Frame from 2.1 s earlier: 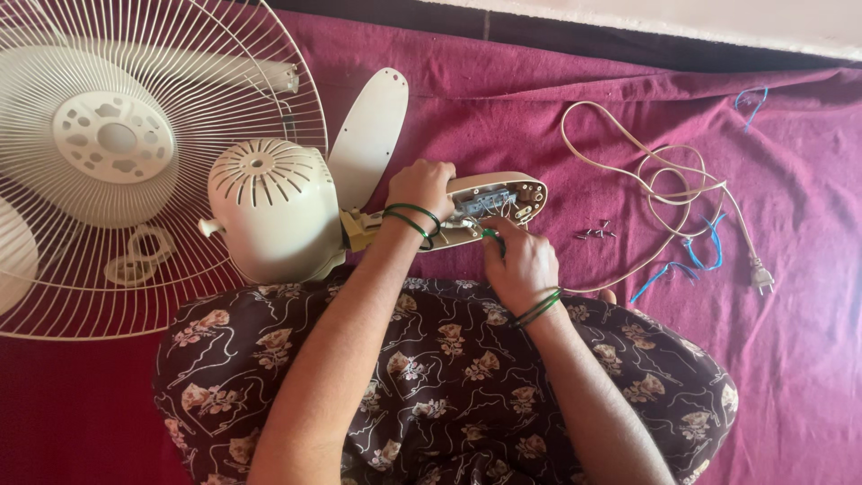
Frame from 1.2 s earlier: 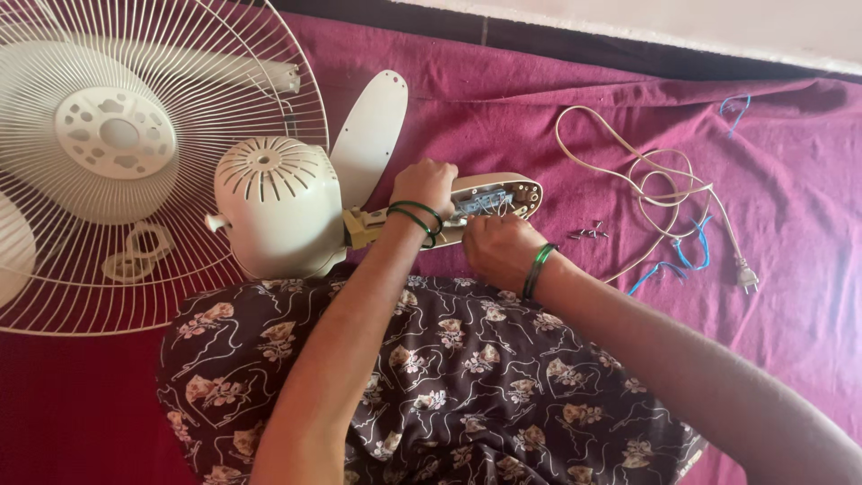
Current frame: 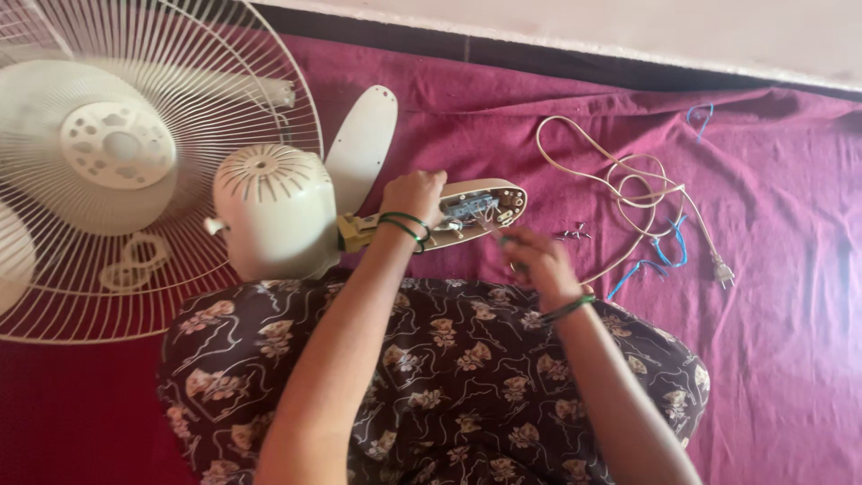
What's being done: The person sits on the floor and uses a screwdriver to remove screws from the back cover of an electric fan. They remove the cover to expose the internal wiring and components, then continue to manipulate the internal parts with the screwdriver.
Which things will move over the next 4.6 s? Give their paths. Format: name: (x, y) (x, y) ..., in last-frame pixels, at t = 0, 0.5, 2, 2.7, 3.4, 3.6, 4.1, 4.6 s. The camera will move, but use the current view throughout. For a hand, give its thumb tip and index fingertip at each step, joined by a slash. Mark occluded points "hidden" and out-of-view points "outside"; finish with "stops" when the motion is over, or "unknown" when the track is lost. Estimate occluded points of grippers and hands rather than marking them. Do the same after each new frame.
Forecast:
green-handled screwdriver: (505, 245) (536, 229) (533, 226) (534, 226) (521, 222) hidden hidden hidden
right hand: (510, 245)/(500, 234) (536, 230)/(531, 218) (529, 228)/(526, 216) (530, 229)/(528, 217) (519, 234)/(516, 212) (525, 229)/(515, 213) (513, 235)/(511, 208) (523, 223)/(515, 215)

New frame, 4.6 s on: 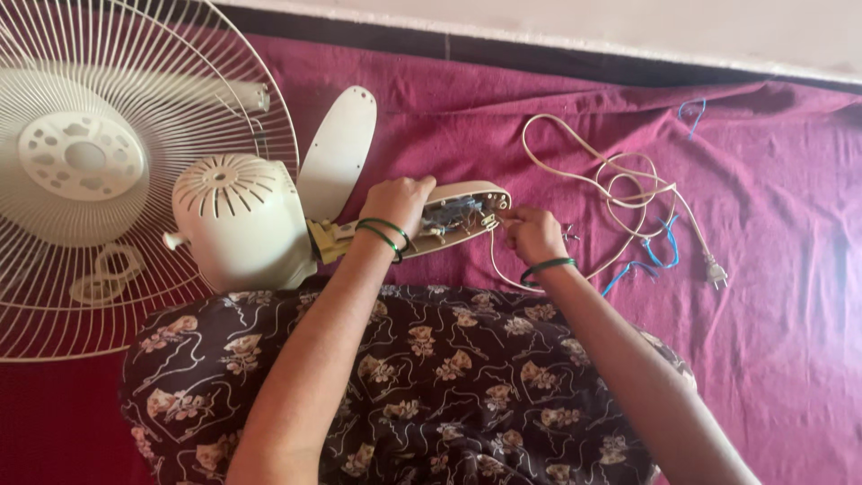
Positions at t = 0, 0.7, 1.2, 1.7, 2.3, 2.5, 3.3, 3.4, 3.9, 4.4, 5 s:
green-handled screwdriver: hidden (531, 249) (521, 245) (513, 248) (518, 251) (517, 248) (528, 245) (528, 245) (524, 244) (527, 252) (519, 241)
right hand: (509, 225)/(500, 216) (527, 250)/(528, 236) (517, 249)/(515, 234) (517, 250)/(512, 238) (521, 246)/(511, 243) (523, 247)/(515, 241) (522, 247)/(523, 235) (521, 248)/(523, 236) (519, 248)/(519, 238) (527, 247)/(513, 242) (511, 243)/(515, 236)

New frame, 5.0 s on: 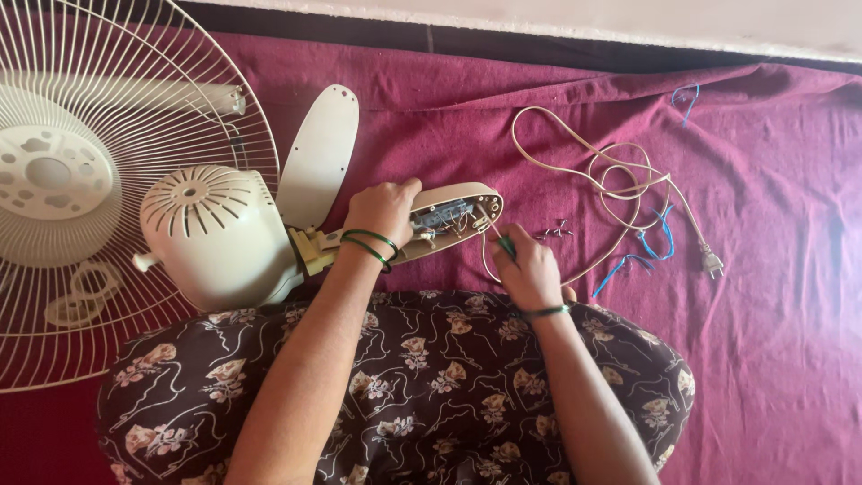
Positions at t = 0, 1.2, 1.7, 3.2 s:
right hand: (495, 245)/(499, 237) (493, 246)/(493, 232) (492, 246)/(490, 230) (490, 241)/(485, 224)

